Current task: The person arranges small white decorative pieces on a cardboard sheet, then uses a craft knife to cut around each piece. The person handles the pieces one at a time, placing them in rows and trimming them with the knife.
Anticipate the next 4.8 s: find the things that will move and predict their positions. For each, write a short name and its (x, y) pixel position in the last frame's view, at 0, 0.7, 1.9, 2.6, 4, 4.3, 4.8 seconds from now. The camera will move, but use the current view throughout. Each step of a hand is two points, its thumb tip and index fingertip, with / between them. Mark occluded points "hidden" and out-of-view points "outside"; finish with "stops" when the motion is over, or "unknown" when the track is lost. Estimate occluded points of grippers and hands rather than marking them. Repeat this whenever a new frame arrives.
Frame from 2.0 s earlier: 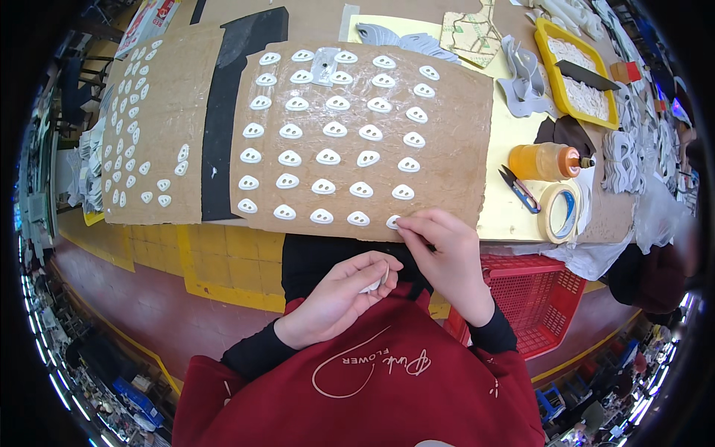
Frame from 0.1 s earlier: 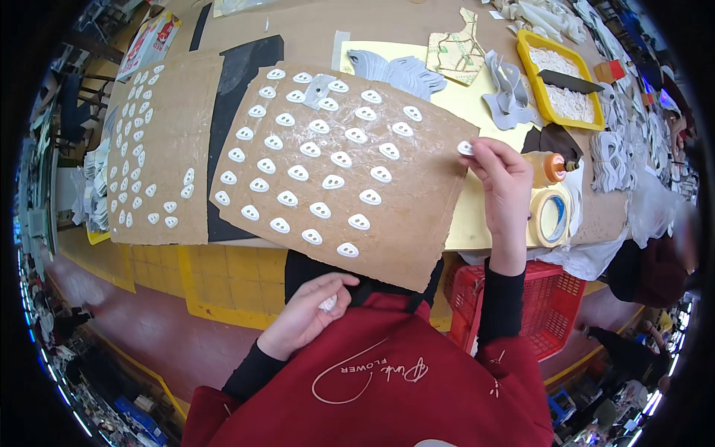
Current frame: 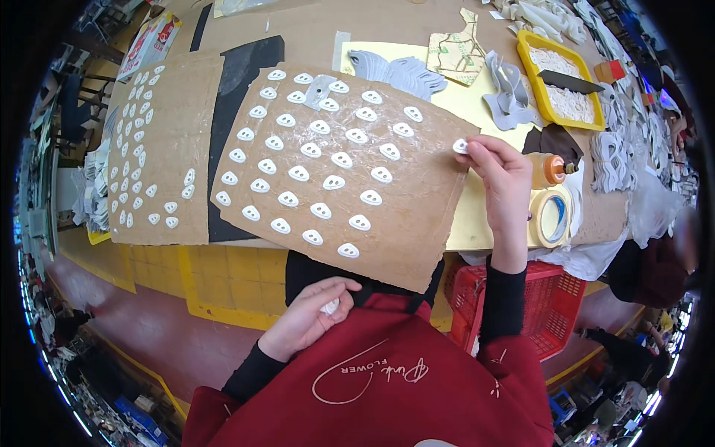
handful of small white pieces: (330, 306) (368, 287) (379, 227) (402, 236) (402, 237) (389, 242) (382, 241)
small white two-hole piece: (460, 146) (447, 123) stops
small white two-hole piece: hidden hidden (397, 223) (432, 210) (454, 197) (460, 163) (436, 147)
left hand: (339, 282)/(355, 286) (372, 270)/(402, 258) (383, 204)/(393, 171) (403, 205)/(427, 200) (409, 219)/(428, 211) (391, 220)/(410, 212) (382, 220)/(400, 211)
right hand: (473, 144)/(467, 132) (450, 125)/(452, 119) (397, 237)/(401, 218) (437, 217)/(435, 198) (454, 199)/(449, 191) (465, 171)/(462, 160) (445, 157)/(438, 141)

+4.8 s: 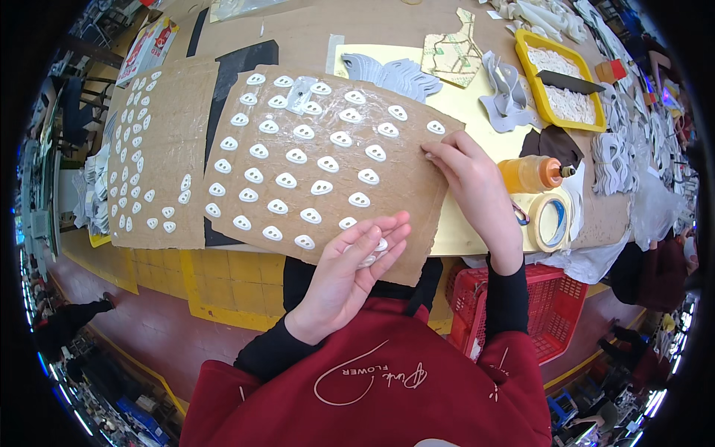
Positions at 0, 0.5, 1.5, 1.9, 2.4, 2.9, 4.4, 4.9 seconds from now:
handful of small white pieces: (374, 251) (375, 256) (361, 235) (363, 238) (366, 241) (370, 245) (362, 240) (364, 237)
small white two-hole piece: hidden hidden hidden (372, 267) (374, 261) (420, 223) (419, 160) (419, 160)
left hand: (374, 231)/(393, 221) (375, 232)/(394, 224) (346, 207)/(362, 177) (299, 232)/(315, 249) (360, 274)/(367, 302) (405, 233)/(408, 227) (390, 226)/(411, 229) (391, 229)/(402, 228)
right hand: (439, 165)/(432, 149) (435, 145)/(431, 137) (391, 236)/(383, 224) (382, 284)/(382, 263) (383, 269)/(386, 258) (422, 232)/(422, 218) (406, 232)/(403, 216) (408, 232)/(407, 218)

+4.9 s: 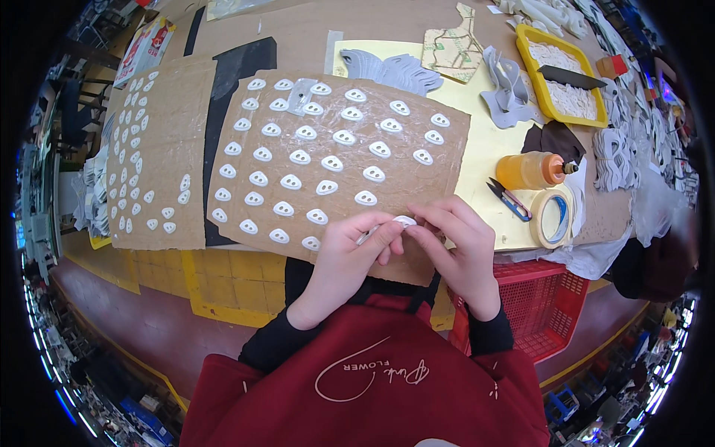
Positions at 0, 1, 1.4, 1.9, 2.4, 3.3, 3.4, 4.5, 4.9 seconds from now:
handful of small white pieces: (366, 235) (351, 242) (370, 254) (344, 259) (351, 244) (312, 241) (328, 245) (355, 270) (340, 274)
small white two-hole piece: (404, 221) (412, 182) stops
small white two-hole piece: hidden (397, 232) (409, 226) (402, 202) stops
left hand: (394, 226)/(405, 226) (386, 234)/(384, 228) (400, 245)/(409, 238) (356, 258)/(364, 205) (389, 237)/(381, 191) (340, 223)/(332, 189) (362, 229)/(354, 191) (386, 257)/(396, 236) (311, 256)/(331, 240)
right hand: (411, 229)/(410, 215) (411, 225)/(418, 214) (408, 229)/(411, 220) (409, 204)/(421, 193) (396, 243)/(399, 226) (406, 227)/(419, 221) (403, 241)/(420, 233) (400, 259)/(406, 245) (407, 267)/(411, 258)

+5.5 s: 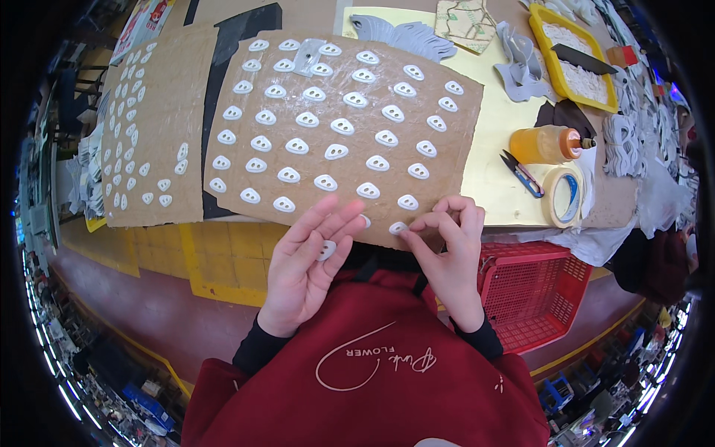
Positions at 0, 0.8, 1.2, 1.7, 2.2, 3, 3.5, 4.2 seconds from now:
handful of small white pieces: (325, 250) (334, 220) (339, 203) hidden hidden (342, 217) hidden hidden
small white two-hole piece: hidden (447, 211) (465, 182) (468, 181) (450, 229) (451, 179) (462, 177) (462, 177)
small white two-hole piece: hidden hidden hidden hidden hidden hidden (434, 232) (441, 215)
left hand: (318, 237)/(334, 194) (367, 208)/(371, 154) (349, 200)/(360, 154) (364, 206)/(386, 179) (426, 241)/(437, 240) (355, 210)/(359, 167) (417, 241)/(428, 248) (341, 211)/(371, 216)
right hand: (407, 235)/(415, 227) (444, 218)/(447, 208) (465, 190)/(466, 180) (466, 191)/(465, 176) (437, 241)/(440, 225) (452, 183)/(459, 178) (443, 240)/(441, 228) (446, 219)/(454, 212)

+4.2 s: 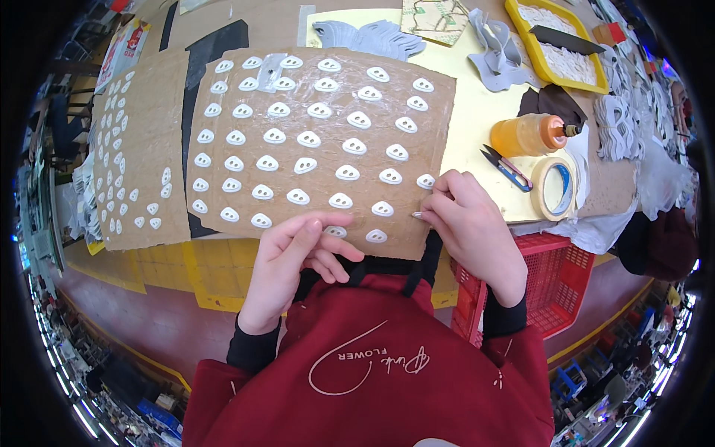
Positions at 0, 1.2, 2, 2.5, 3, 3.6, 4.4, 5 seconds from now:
cardboard sheet with neat rows of white pieces: (316, 143) (316, 143) (320, 136) (326, 119) (283, 16) outside outside outside
cardboard sheet with scattered white pieces: (141, 149) (141, 149) (141, 149) (141, 149) (141, 149) (141, 149) (156, 144) (236, 103)
small white two-hole piece: (335, 232) (335, 232) (335, 232) (346, 208) (340, 51) hidden hidden hidden
small white two-hole piece: (422, 85) (422, 85) (422, 85) (426, 34) outside hidden hidden hidden
small white two-hole piece: (417, 103) (417, 103) (417, 103) (423, 51) outside hidden hidden hidden
small white two-hole piece: (406, 125) (406, 125) (406, 125) (416, 72) outside hidden hidden hidden
small white two-hole piece: (397, 152) (397, 152) (397, 152) (412, 99) outside hidden hidden hidden
small white two-hole piece: (390, 175) (390, 175) (390, 175) (408, 129) outside hidden hidden hidden
small white two-hole piece: (382, 209) (382, 209) (382, 209) (406, 169) (400, 8) hidden hidden hidden
small white two-hole piece: (377, 236) (377, 236) (377, 236) (402, 209) (415, 42) hidden hidden hidden
small white two-hole piece: (426, 181) (426, 181) (426, 181) (459, 131) outside hidden hidden hidden
small white two-hole piece: (418, 215) (421, 204) (421, 204) (452, 168) (460, 9) hidden hidden hidden
small white two-hole piece: hidden (412, 246) (418, 227) (446, 206) (474, 48) hidden hidden hidden
left hand: (315, 219)/(348, 220) (386, 271)/(398, 230) (377, 246)/(396, 258) (397, 230)/(419, 237) (424, 76)/(453, 87) outside/(426, 2) (135, 231)/(139, 215) (187, 254)/(184, 225)
right hand: (428, 217)/(435, 209) (415, 256)/(415, 248) (436, 233)/(447, 226) (613, 197)/(629, 201) (533, 208)/(553, 212) (486, 218)/(494, 215) (428, 224)/(430, 225) (401, 166)/(395, 122)

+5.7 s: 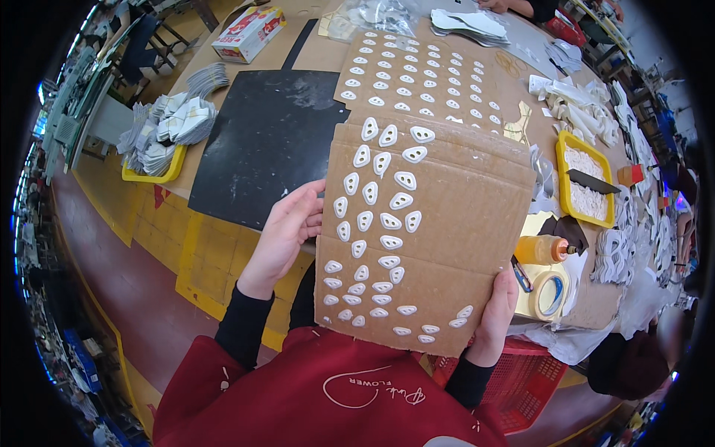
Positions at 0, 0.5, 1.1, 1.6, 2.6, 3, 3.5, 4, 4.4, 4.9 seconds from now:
cardboard sheet with scattered white pieces: (419, 229) (390, 191) (427, 150) (395, 177) (408, 232) (402, 233) stops
left hand: (309, 191)/(333, 185) (341, 113)/(351, 106) (325, 102)/(339, 96) (299, 135)/(312, 125) (351, 123)/(358, 117) (339, 185)/(342, 174) (344, 191)/(345, 181) (338, 193)/(338, 179) (340, 201)/(338, 184) (332, 174)/(335, 169)
right hand: (503, 269)/(487, 247) (472, 273)/(464, 255) (502, 277)/(490, 257) (498, 267)/(484, 250) (501, 301)/(514, 290) (487, 266)/(492, 250) (380, 216)/(380, 200) (357, 194)/(364, 186) (359, 196)/(366, 192) (350, 180)/(353, 176)

